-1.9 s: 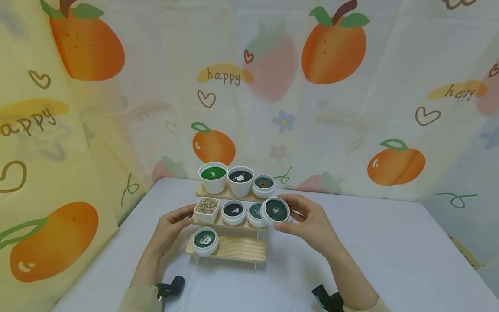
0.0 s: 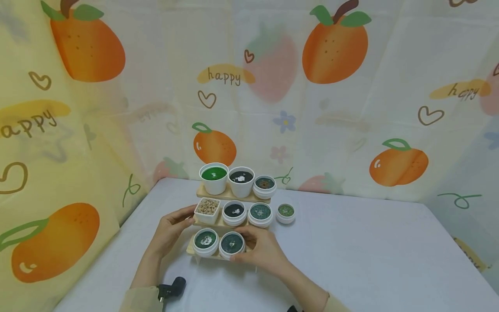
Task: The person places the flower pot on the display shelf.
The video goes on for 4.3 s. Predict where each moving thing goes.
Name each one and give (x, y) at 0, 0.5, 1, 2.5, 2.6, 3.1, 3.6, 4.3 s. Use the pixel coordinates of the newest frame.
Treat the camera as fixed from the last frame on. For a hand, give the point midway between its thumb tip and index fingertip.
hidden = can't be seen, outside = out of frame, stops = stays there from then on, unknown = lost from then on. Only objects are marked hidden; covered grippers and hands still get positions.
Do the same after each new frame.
right hand: (226, 245) (226, 244) (232, 246) (283, 208) stops

